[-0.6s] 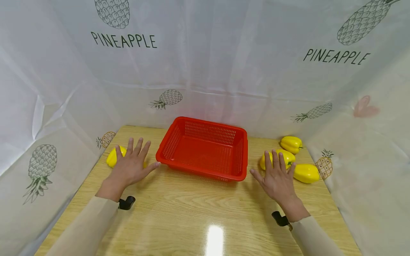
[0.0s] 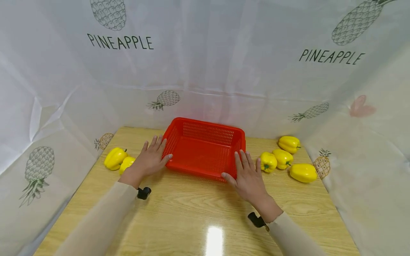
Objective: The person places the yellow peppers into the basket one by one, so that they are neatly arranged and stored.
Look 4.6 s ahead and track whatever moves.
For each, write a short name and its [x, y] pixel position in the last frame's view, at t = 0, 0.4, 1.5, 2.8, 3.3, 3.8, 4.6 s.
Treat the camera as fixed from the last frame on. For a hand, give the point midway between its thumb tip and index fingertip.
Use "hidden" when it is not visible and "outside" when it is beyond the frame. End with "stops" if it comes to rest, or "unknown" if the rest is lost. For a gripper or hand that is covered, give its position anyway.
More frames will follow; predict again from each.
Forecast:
red plastic basket: [204, 150] [203, 153] [202, 162] stops
left hand: [167, 148] [167, 156] [164, 172] unknown

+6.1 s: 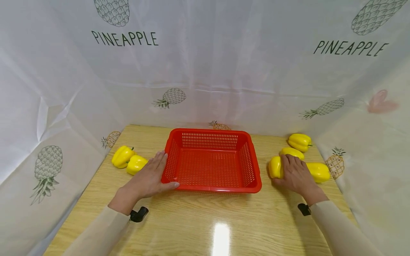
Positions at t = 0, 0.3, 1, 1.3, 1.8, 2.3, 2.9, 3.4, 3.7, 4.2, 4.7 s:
yellow bell pepper: [277, 168] [276, 168] [276, 168] [275, 166] [273, 162] [272, 154] [254, 140] [215, 139] [199, 145] [193, 150] [190, 152]
right hand: [280, 169] [281, 170] [280, 170] [280, 168] [278, 166] [278, 157] [260, 142] [217, 141] [202, 148] [194, 152] [191, 154]

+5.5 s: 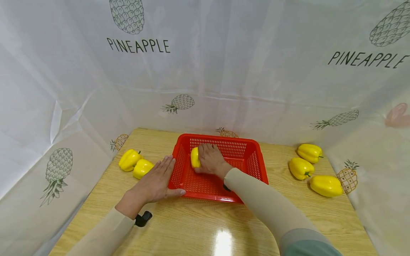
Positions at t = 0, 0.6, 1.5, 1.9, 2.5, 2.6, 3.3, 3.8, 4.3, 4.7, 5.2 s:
yellow bell pepper: [300, 169] [300, 169] [300, 169] [300, 169] [300, 169] [300, 169] [300, 169] [298, 164] [290, 164] [285, 169] [287, 168]
right hand: [197, 160] [197, 160] [197, 161] [203, 155] [242, 143] [254, 142] [301, 164] [303, 168] [295, 168] [292, 169] [289, 168]

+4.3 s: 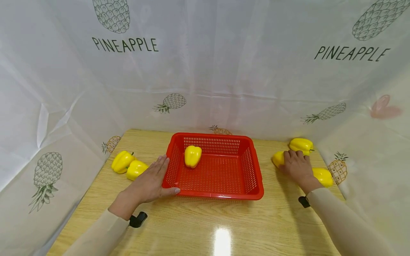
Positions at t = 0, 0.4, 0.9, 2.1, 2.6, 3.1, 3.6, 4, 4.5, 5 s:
yellow bell pepper: [279, 159] [275, 164] [277, 162] [274, 162] [273, 159] [273, 158] [270, 154] [268, 149] [250, 140] [220, 143]
right hand: [287, 163] [284, 164] [282, 163] [281, 164] [279, 163] [279, 162] [277, 157] [275, 152] [257, 141] [224, 145]

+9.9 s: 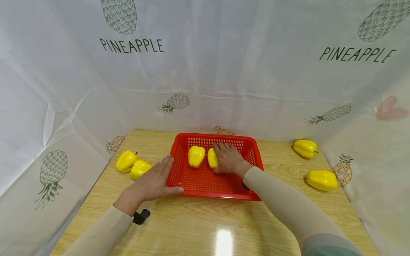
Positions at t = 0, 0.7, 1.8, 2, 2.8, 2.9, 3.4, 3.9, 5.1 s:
yellow bell pepper: [322, 180] [322, 180] [322, 180] [322, 180] [322, 180] [322, 180] [316, 172] [318, 173] [311, 172]
right hand: [213, 159] [214, 154] [245, 141] [253, 142] [299, 164] [304, 167] [322, 173] [326, 177] [316, 174]

